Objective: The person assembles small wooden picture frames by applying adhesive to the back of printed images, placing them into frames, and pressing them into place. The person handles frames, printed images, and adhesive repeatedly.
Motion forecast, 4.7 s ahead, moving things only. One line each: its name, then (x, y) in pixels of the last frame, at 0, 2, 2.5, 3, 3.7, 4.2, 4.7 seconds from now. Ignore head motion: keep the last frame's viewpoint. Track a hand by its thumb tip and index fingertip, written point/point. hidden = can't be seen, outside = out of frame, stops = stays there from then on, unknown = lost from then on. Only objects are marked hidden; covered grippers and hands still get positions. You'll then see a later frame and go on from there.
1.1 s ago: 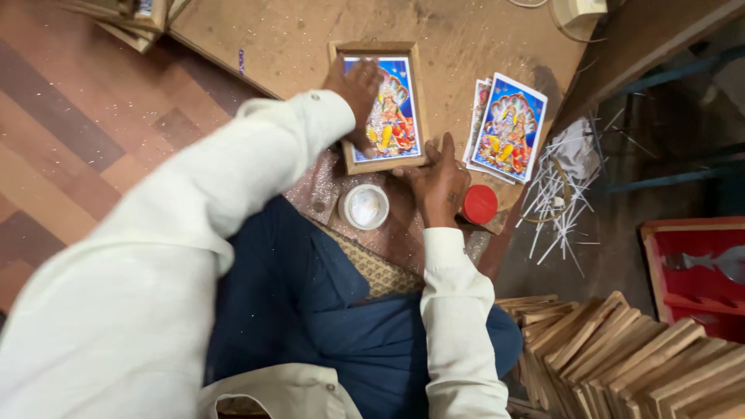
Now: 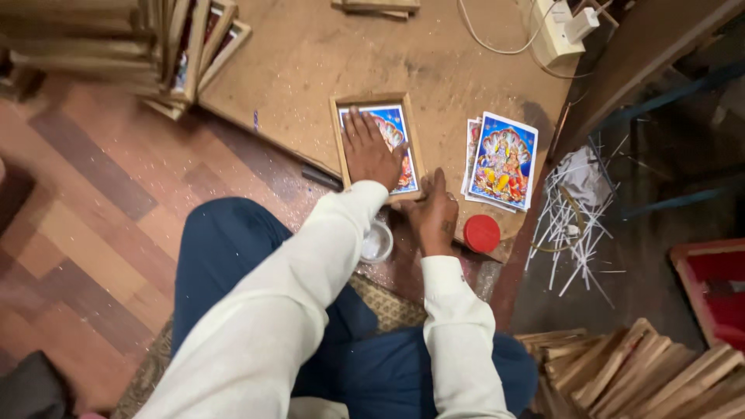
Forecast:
wooden frame with deity picture: (376, 147) outside outside hidden hidden hidden hidden
small wooden frame with brown backing: hidden hidden (382, 145) (364, 150) (371, 139) (389, 148) (390, 152)
colourful deity print: (503, 161) (503, 161) (503, 161) (509, 162) (403, 160) (395, 152) (402, 154)
right hand: (401, 204)/(440, 170) (432, 181)/(444, 159) (513, 179)/(544, 168) (465, 197)/(505, 173) (426, 181)/(446, 153) (439, 184)/(454, 175) (419, 227)/(426, 214)

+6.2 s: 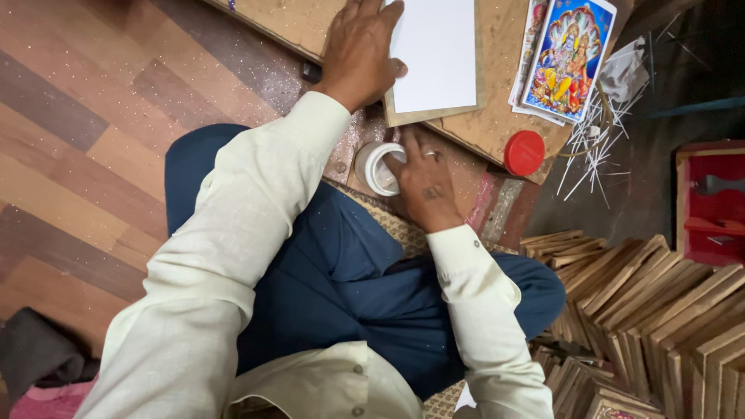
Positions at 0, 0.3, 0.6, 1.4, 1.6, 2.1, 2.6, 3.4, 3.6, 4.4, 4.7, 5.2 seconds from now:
left hand: (400, 66)/(398, 6) (402, 67)/(398, 8) (398, 70)/(396, 3) (402, 75)/(401, 2) (400, 79)/(399, 3) (397, 85)/(397, 5) (398, 86)/(398, 4) (399, 87)/(399, 5) (399, 87)/(399, 8) (402, 78)/(398, 22) (401, 77)/(395, 25) (396, 71)/(393, 23)
right hand: (394, 196)/(386, 156) (384, 191)/(389, 158) (382, 183)/(395, 155) (448, 69)/(451, 42) (439, 65)/(443, 42) (458, 60)/(468, 32) (458, 61)/(460, 35) (494, 20)/outside (482, 20)/outside (442, 6)/outside (426, 10)/outside (375, 136)/(405, 87)

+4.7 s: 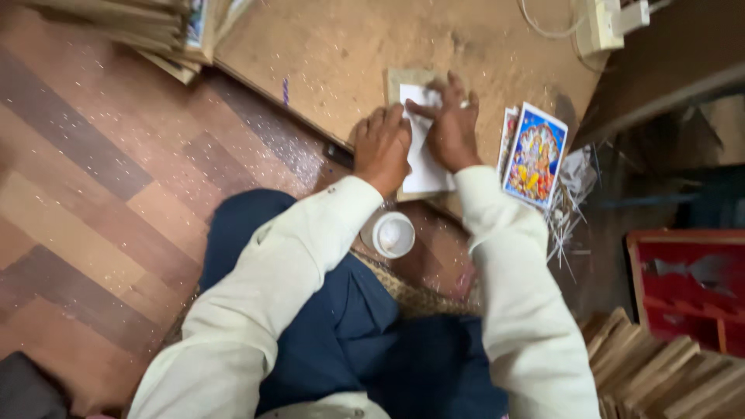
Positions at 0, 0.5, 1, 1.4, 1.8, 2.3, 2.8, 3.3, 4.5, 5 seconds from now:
small wooden frame with brown backing: (424, 134) (424, 134) (424, 134) (424, 134) (424, 134) (424, 134) (424, 134) (424, 134) (431, 134) (393, 129)
colourful deity print: (426, 139) (431, 138) (430, 139) (431, 140) (430, 140) (431, 138) (433, 139) (432, 140) (553, 166) (532, 169)
left hand: (406, 166)/(405, 129) (402, 161)/(402, 126) (398, 162)/(401, 129) (400, 159)/(402, 129) (398, 161)/(401, 128) (399, 158)/(402, 128) (397, 150)/(403, 128) (398, 159)/(401, 130) (434, 199)/(451, 186) (423, 186)/(435, 172)
right hand: (427, 119)/(411, 105) (381, 212)/(410, 174) (436, 206)/(433, 179) (468, 196)/(459, 182) (464, 214)/(455, 183) (472, 198)/(463, 188) (448, 211)/(441, 186) (438, 221)/(434, 187) (555, 206)/(557, 193) (541, 200)/(543, 183)

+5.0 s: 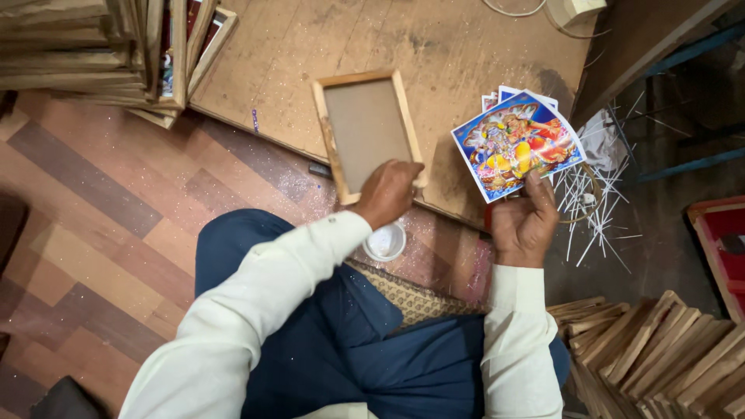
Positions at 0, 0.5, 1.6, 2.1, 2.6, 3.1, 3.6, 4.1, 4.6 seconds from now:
colourful deity print: (517, 145) (511, 139) (447, 119) (385, 135) (376, 139) stops
left hand: (413, 184)/(422, 169) (366, 129)/(370, 113) (288, 69)/(284, 59) (301, 64)/(301, 60) (389, 161)/(391, 129) (385, 167)/(387, 131) (379, 165)/(388, 131) (377, 167)/(389, 132) (386, 184)/(391, 129)
right hand: (532, 175)/(533, 158) (533, 170)/(531, 147) (463, 136)/(457, 115) (418, 175)/(419, 179) (411, 186)/(410, 186) (407, 188)/(404, 185) (404, 190)/(399, 186) (404, 195)/(400, 191) (431, 190)/(461, 170)

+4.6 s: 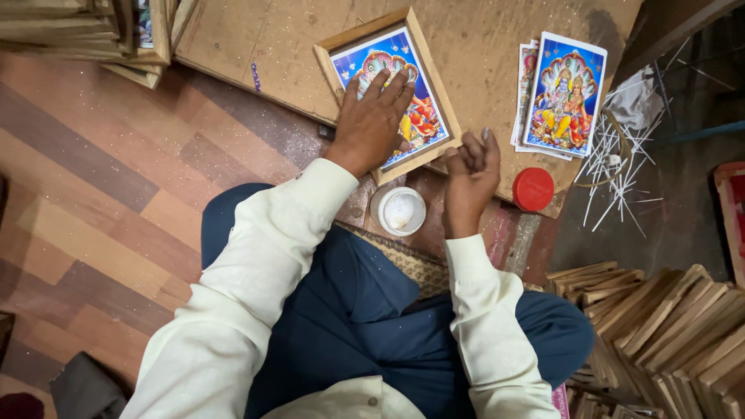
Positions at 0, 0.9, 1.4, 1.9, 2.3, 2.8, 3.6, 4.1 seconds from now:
left hand: (403, 146)/(411, 82) (386, 104)/(383, 55) (427, 92)/(403, 34) (348, 96)/(341, 73) (350, 96)/(349, 84) (358, 86)/(352, 73) (435, 121)/(413, 60) (373, 147)/(364, 40)
right hand: (453, 152)/(487, 130) (388, 164)/(435, 97) (384, 165)/(443, 98) (385, 148)/(432, 111) (369, 103)/(415, 40) (395, 150)/(435, 107) (409, 158)/(465, 104) (406, 154)/(461, 103)

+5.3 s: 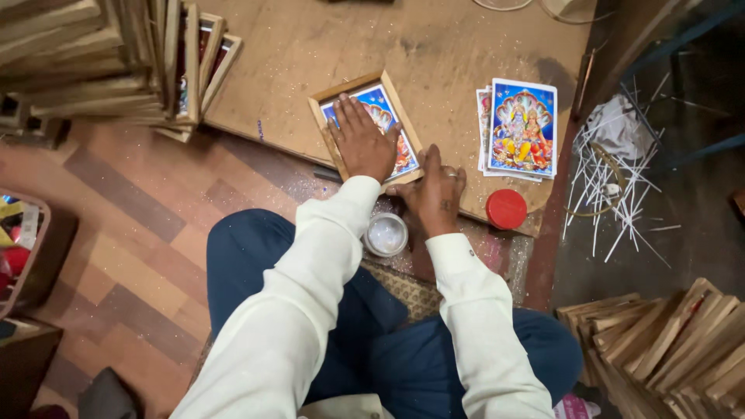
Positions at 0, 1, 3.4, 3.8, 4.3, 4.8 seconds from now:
small wooden frame with brown backing: (370, 134) (369, 137) outside outside hidden hidden
colourful deity print: (370, 135) (369, 137) outside outside hidden hidden
left hand: (398, 124)/(349, 97) (405, 136)/(363, 105) outside (362, 54)/(363, 53) (399, 202)/(422, 165) (406, 190)/(416, 168)
right hand: (390, 192)/(428, 152) (404, 184)/(433, 145) (434, 184)/(460, 150) (520, 168)/(574, 147) (488, 176)/(517, 145) (506, 170)/(522, 146)

